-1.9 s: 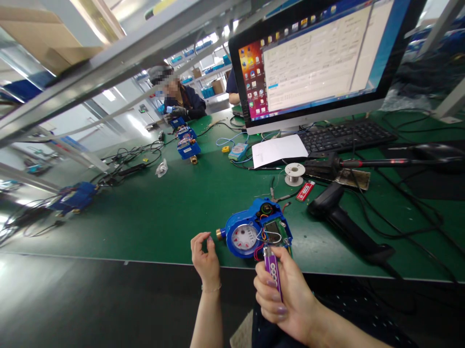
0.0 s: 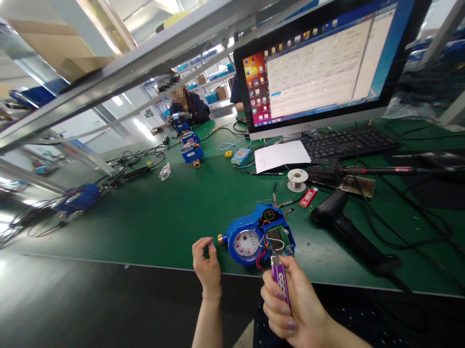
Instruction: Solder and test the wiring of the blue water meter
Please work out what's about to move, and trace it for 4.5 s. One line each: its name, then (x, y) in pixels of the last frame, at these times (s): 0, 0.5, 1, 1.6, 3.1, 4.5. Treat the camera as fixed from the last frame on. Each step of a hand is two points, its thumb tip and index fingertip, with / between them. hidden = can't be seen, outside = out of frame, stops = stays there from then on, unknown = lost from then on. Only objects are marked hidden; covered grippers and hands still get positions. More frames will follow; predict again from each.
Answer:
purple lighter: (280, 281) (280, 281) (278, 280) (280, 280) (273, 279) (292, 274)
left hand: (211, 243)/(212, 240) (211, 244)/(212, 240) (211, 244)/(212, 241) (212, 244)/(213, 241) (215, 247)/(215, 243) (259, 246)/(262, 242)
right hand: (274, 258)/(282, 295) (273, 258)/(281, 294) (275, 254)/(281, 296) (275, 257)/(282, 294) (268, 255)/(275, 292) (284, 257)/(275, 248)

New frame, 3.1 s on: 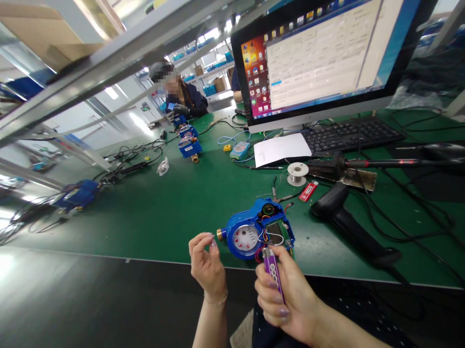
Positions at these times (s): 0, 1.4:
purple lighter: (272, 273) (292, 269)
left hand: (213, 242)/(214, 238) (259, 241)/(261, 237)
right hand: (267, 250)/(274, 286) (283, 252)/(275, 243)

